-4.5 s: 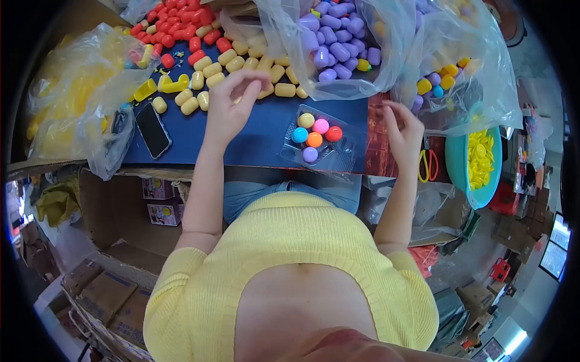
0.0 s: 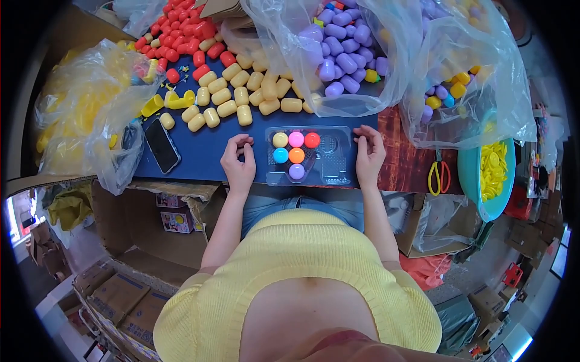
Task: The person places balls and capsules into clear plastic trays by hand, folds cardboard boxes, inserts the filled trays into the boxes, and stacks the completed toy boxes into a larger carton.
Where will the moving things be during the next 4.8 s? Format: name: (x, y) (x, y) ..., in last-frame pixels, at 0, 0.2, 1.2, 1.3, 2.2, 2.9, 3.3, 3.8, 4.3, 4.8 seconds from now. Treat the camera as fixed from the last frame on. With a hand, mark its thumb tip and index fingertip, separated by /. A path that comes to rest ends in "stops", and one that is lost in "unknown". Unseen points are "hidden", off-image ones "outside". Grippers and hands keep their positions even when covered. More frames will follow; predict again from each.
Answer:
right hand: (362, 137)/(361, 127) (377, 140)/(379, 129) (378, 131)/(374, 145) (378, 130)/(374, 145) unknown

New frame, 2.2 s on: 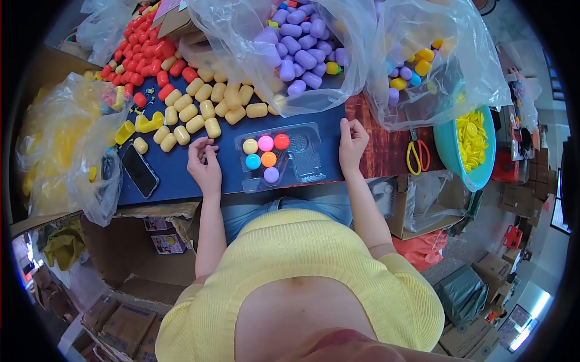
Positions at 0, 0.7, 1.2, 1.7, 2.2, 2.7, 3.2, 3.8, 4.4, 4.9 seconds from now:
golden yellow capsule: hidden hidden hidden hidden hidden (416, 70) (420, 66) (400, 94) (275, 154) (279, 153)
left hand: (209, 147)/(208, 140) (209, 148)/(208, 140) (209, 148)/(207, 139) (209, 147)/(208, 139) (209, 146)/(207, 139) (208, 147)/(207, 140) (208, 149)/(207, 141) (208, 148)/(207, 141) (138, 159)/(134, 150) (128, 131)/(123, 127)

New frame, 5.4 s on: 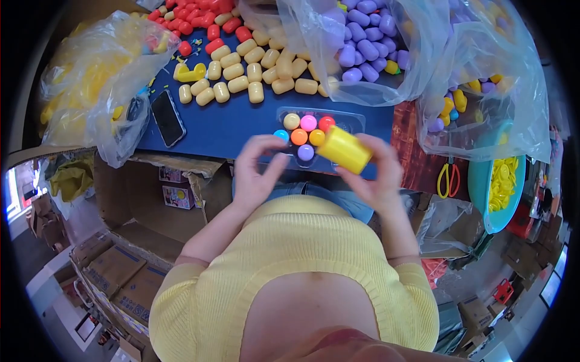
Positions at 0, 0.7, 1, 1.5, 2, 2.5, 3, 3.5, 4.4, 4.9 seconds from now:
yellow plastic cylinder: (344, 149) (344, 124) stops
printed cardboard toy box: hidden outside outside outside outside outside (193, 225) (227, 184) (218, 186) (178, 163)
left hand: (283, 159)/(284, 135) (218, 11)/outside outside outside outside unknown
right hand: (338, 169)/(352, 137) (347, 141)/(345, 112) (369, 145)/(376, 121) (359, 137)/(358, 116) (367, 138)/(369, 118) (332, 136)/(333, 107) (190, 209)/(171, 150) (218, 133)/(217, 118) (215, 179)/(216, 170) (249, 179)/(241, 162)

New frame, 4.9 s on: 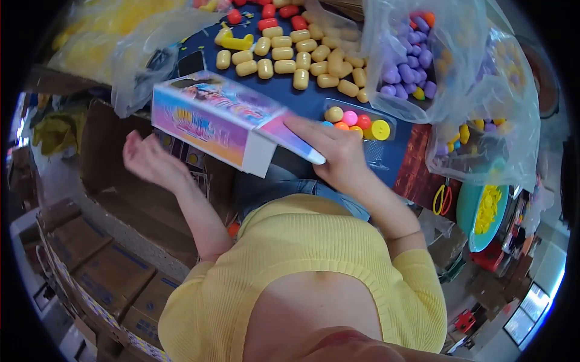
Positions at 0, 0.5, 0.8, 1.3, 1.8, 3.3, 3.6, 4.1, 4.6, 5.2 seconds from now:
clear plastic tray with colored capsules: (361, 132) (361, 132) (356, 141) (380, 153) hidden hidden hidden hidden hidden hidden
golden yellow capsule: (356, 131) (356, 131) (360, 142) (370, 147) hidden hidden hidden hidden hidden hidden
yellow plastic cylinder: (379, 130) (383, 137) (386, 140) (390, 146) hidden hidden hidden hidden hidden hidden
printed cardboard toy box: (222, 120) (258, 110) (271, 122) (312, 134) (336, 143) (338, 139) (338, 132) (350, 124) (345, 133) (342, 152)
yellow round knob: hidden hidden hidden hidden hidden hidden (388, 138) (378, 103) (371, 120) (367, 141)
left hand: (137, 143)/(137, 136) (312, 134)/(302, 92) (322, 147)/(313, 105) (362, 168)/(353, 128) (386, 198)/(401, 151) (337, 166)/(369, 145) (335, 158)/(366, 137) (352, 134)/(364, 108) (345, 156)/(351, 138) (356, 152)/(362, 118)
right hand: (298, 156)/(295, 137) (353, 153)/(350, 107) (359, 166)/(363, 118) (395, 152)/(412, 134) (386, 146)/(372, 133) (488, 208)/(488, 212) (396, 151)/(397, 135) (376, 99)/(376, 99) (376, 123)/(375, 117) (368, 141)/(371, 139)

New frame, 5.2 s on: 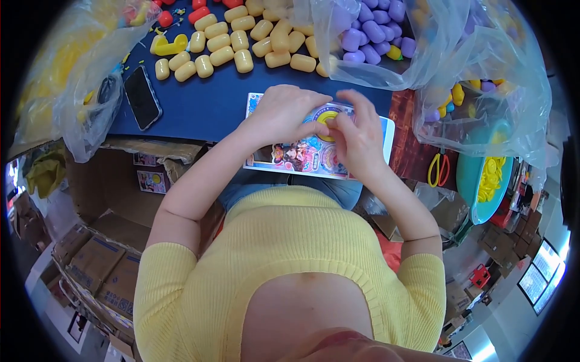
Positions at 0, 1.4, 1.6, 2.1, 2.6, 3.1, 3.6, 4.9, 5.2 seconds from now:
printed cardboard toy box: (306, 138) (296, 130) (286, 124) (172, 192) (171, 169) hidden hidden hidden hidden
yellow round knob: (329, 125) hidden hidden (190, 182) (179, 163) hidden hidden hidden hidden
left hand: (320, 138)/(323, 95) (264, 165)/(256, 107) (276, 153)/(250, 103) (136, 194)/(158, 162) (162, 183)/(162, 184) (177, 161)/(173, 162) (343, 207)/(344, 207) (363, 192)/(367, 190) (364, 194)/(367, 192)
right hand: (331, 124)/(333, 122) (332, 144)/(297, 121) (331, 138)/(286, 125) (227, 216)/(192, 234) (243, 166)/(220, 157) (387, 196)/(391, 204) (373, 192)/(373, 192) stops

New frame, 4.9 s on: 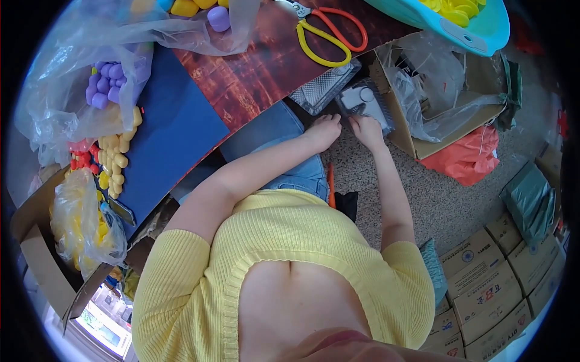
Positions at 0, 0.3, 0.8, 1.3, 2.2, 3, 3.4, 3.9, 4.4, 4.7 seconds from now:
clear plastic tray: (364, 107) (364, 109) (364, 108) (387, 113) (141, 150) (169, 143) stops
red capsule: hidden hidden hidden hidden hidden (82, 188) (97, 219) (124, 181) (134, 160) (124, 164)
beige capsule: hidden hidden hidden hidden hidden hidden hidden (82, 183) (143, 153) (130, 157)
left hand: (328, 132)/(333, 125) (331, 133)/(335, 127) (339, 131)/(342, 124) (337, 140)/(346, 130) (134, 355)/outside (85, 188)/(81, 183) (103, 221)/(94, 215) (130, 184)/(119, 175) (140, 163)/(132, 154) (85, 159)/(77, 157)
right hand: (352, 121)/(353, 121) (351, 122)/(354, 124) (351, 121)/(353, 121) (388, 130)/(390, 127) (161, 209)/(165, 208) (89, 188)/(88, 187) (92, 163)/(94, 160) (90, 182)/(78, 179) (155, 152)/(138, 141) (136, 153)/(125, 142)

